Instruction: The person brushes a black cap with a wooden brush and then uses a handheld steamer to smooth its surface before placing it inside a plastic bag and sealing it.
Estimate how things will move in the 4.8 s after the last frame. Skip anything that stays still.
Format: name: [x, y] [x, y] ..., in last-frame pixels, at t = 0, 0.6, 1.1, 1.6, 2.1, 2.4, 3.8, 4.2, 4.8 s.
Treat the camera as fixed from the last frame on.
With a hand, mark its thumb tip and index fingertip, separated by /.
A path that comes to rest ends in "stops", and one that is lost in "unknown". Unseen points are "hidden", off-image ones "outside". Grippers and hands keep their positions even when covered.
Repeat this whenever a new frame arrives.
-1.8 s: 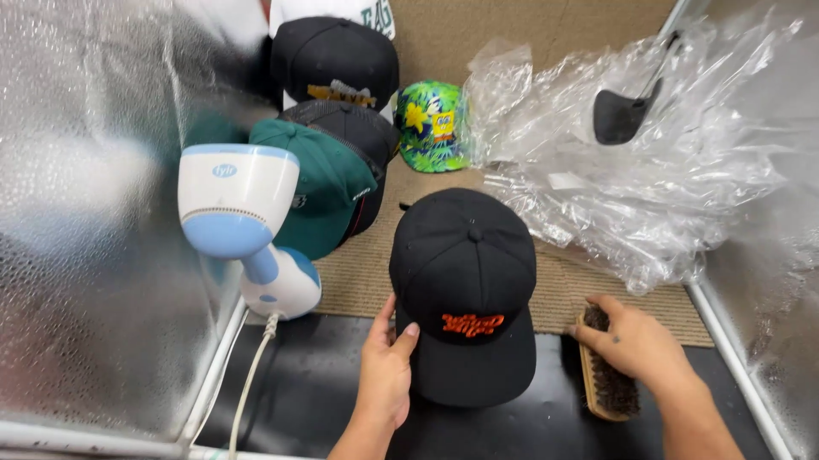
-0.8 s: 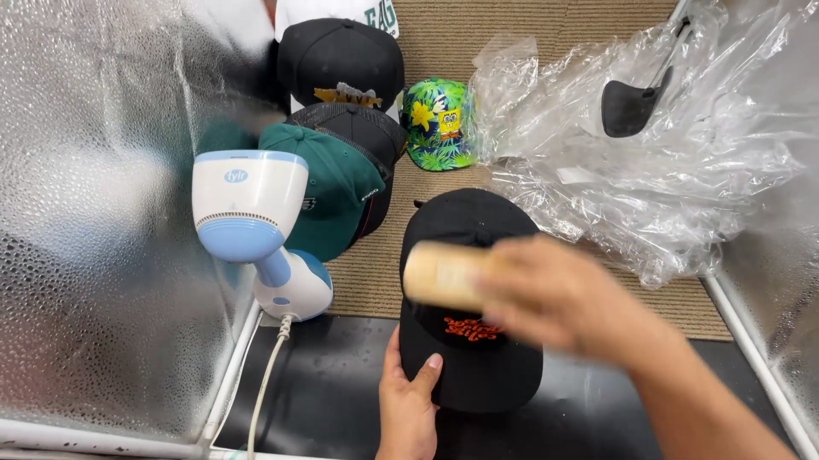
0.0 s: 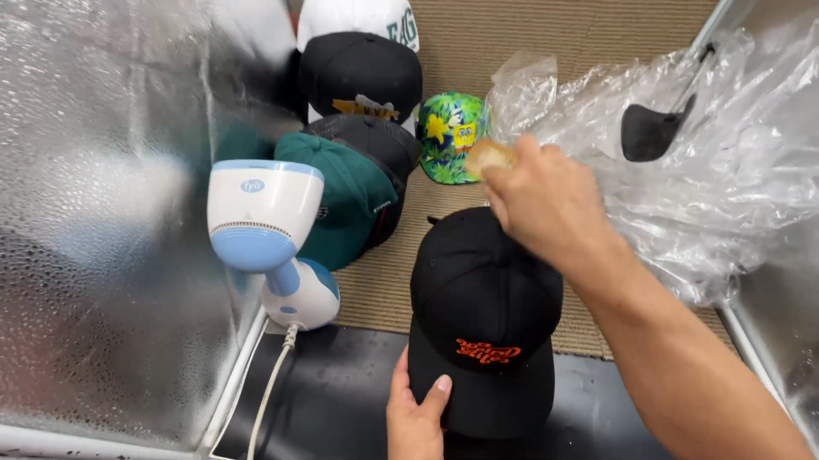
black cap with orange lettering: [485, 319] [486, 349] [484, 331] [483, 329] [493, 330] [485, 335] [492, 318] stops
wooden brush: [496, 164] [391, 255] [470, 197] [510, 215] [589, 264] [594, 333] [530, 429] outside [516, 410]
left hand: [444, 378]/[416, 340] [449, 387]/[417, 354] [444, 387]/[414, 356] [444, 390]/[412, 362] [467, 247]/[462, 220] [470, 232]/[478, 221] [472, 225]/[482, 215] stops
right hand: [488, 188]/[505, 187] [403, 278]/[380, 275] [468, 204]/[459, 209] [508, 213]/[498, 204] [566, 246]/[556, 241] [571, 303]/[564, 266] outside/[543, 439] outside/[417, 455] [534, 412]/[529, 395]

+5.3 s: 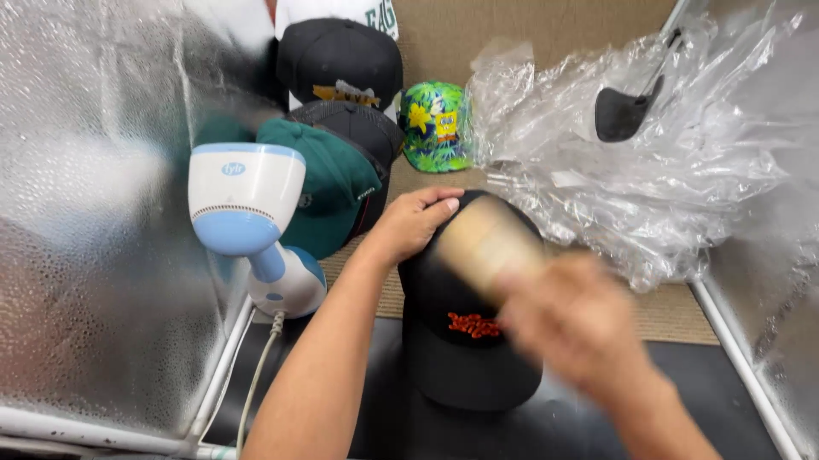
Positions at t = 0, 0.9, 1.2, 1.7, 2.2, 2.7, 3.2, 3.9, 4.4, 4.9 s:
black cap with orange lettering: [468, 309] [474, 296] [474, 298] [476, 301] [475, 300] [474, 301] [479, 295] [472, 293] [482, 293] [489, 263]
wooden brush: [493, 256] [584, 246] [556, 216] [633, 332] [639, 331] [662, 322] stops
left hand: [453, 204]/[462, 194] [452, 201]/[460, 190] [449, 204]/[457, 189] [440, 202]/[442, 201] [418, 244]/[410, 215] [473, 243]/[471, 216] [474, 232]/[473, 227] [422, 236]/[427, 217] [425, 225]/[429, 215] [406, 161]/[410, 160]
right hand: [510, 312]/[509, 280] [579, 251]/[573, 238] [543, 225]/[535, 212] [656, 329]/[639, 333] [644, 298]/[639, 314] [504, 239]/[493, 213] [498, 235]/[509, 203] [528, 233]/[521, 206] [532, 222]/[530, 210] [550, 170]/[543, 149]

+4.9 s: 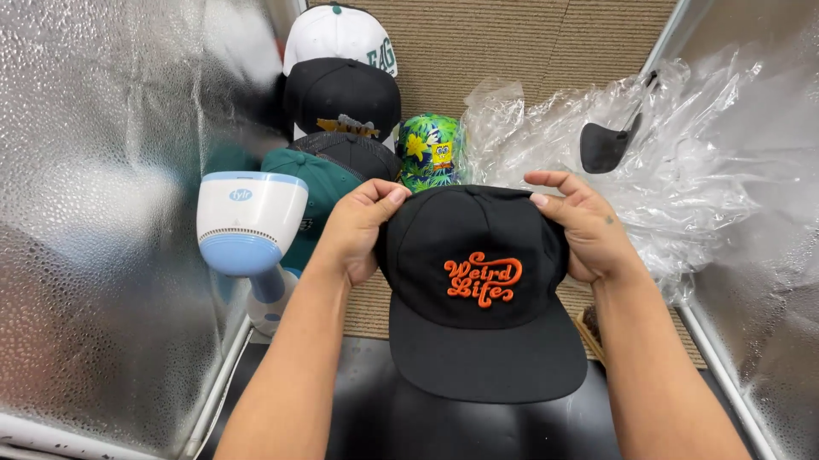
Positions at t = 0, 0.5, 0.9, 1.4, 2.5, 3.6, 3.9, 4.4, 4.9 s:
black cap with orange lettering: [480, 289] [476, 268] [484, 251] [477, 280] [474, 261] [450, 203] [452, 198] [461, 198] [464, 215]
black dome-shaped cap stand: hidden hidden [448, 354] hidden hidden hidden [446, 265] [443, 255] [443, 255]
left hand: [402, 191]/[406, 190] [405, 179]/[412, 170] [407, 164]/[419, 156] [444, 147]/[447, 148] [409, 159]/[402, 168] [390, 199]/[392, 209] [390, 200]/[392, 206] [411, 196]/[416, 175] [440, 182]/[433, 163]
right hand: [536, 201]/[530, 182] [628, 181]/[540, 153] [553, 248]/[534, 224] [551, 252]/[533, 228] [543, 256]/[544, 238] [502, 181]/[508, 171] [515, 178]/[510, 174] [525, 183]/[509, 188] [513, 138]/[503, 131]

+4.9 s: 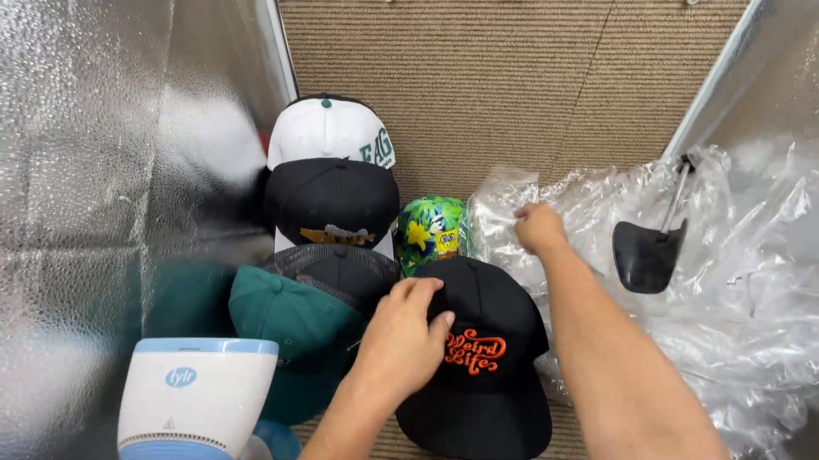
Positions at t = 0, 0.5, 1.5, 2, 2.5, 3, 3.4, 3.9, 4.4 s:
black cap with orange lettering: [479, 355] [471, 377] [461, 309] [466, 300] stops
clear plastic bag: [509, 217] [533, 168] [557, 214] outside outside outside outside outside outside
left hand: [447, 313]/[437, 282] [443, 296]/[438, 300] [426, 224]/[415, 218] outside outside outside outside outside/[338, 453] outside/[334, 442]
right hand: [528, 227]/[515, 216] [585, 146]/[580, 129] [636, 202]/[640, 187] outside outside outside outside outside/[628, 454] outside/[611, 443]

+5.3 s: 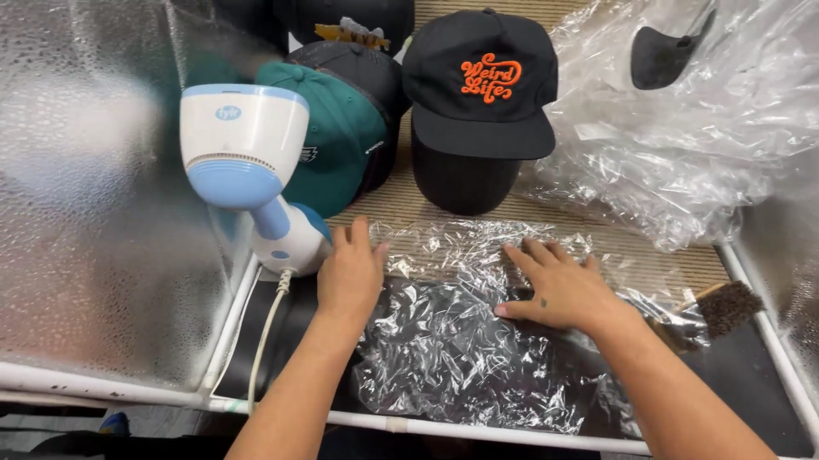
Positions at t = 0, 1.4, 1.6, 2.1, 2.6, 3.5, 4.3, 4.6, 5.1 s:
wooden brush: [714, 316] [714, 316] [714, 316] [714, 316] [714, 316] [753, 305] [768, 311] stops
clear plastic bag: [499, 326] [491, 321] [496, 322] [497, 323] [500, 325] [482, 320] [490, 324] [485, 331] [510, 367]
left hand: [382, 247]/[361, 224] [351, 402]/[341, 372] [399, 278]/[383, 246] [415, 288]/[376, 248] [427, 264]/[386, 226] [446, 279]/[437, 243] [384, 285]/[386, 255] [294, 350]/[349, 318] [316, 269]/[340, 312]
right hand: [497, 309]/[508, 250] [347, 280]/[353, 228] [366, 267]/[359, 221] [480, 267]/[510, 231] [506, 270]/[530, 238] [624, 270]/[644, 243] [632, 345]/[645, 303] [694, 358]/[657, 302] [718, 337]/[695, 310]

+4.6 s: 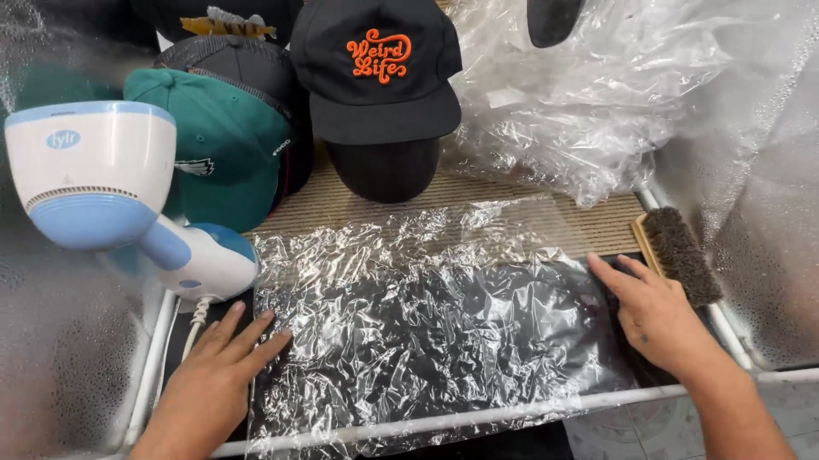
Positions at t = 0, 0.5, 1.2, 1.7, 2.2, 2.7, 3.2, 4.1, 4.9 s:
black cap with orange lettering: [377, 66] [377, 66] [377, 66] [377, 66] [377, 66] [377, 66] [377, 66] [389, 51] [657, 368]
clear plastic bag: [429, 319] [441, 358] [445, 304] [435, 313] [434, 312] [440, 312] [442, 309] [440, 296] [413, 307]
left hand: [234, 377]/[289, 333] [218, 296]/[257, 335] [266, 325]/[265, 285] [262, 293]/[247, 286] [399, 264]/[380, 238] [345, 262]/[316, 239] [343, 261]/[314, 228] [414, 308]/[395, 256] [469, 311]/[468, 310]
right hand: [630, 307]/[591, 259] [643, 285]/[621, 263] [642, 299]/[664, 240] [457, 297]/[472, 255] [415, 284]/[423, 241] [448, 272]/[462, 230] [513, 312]/[535, 306] [409, 11]/outside [712, 374]/[703, 300]

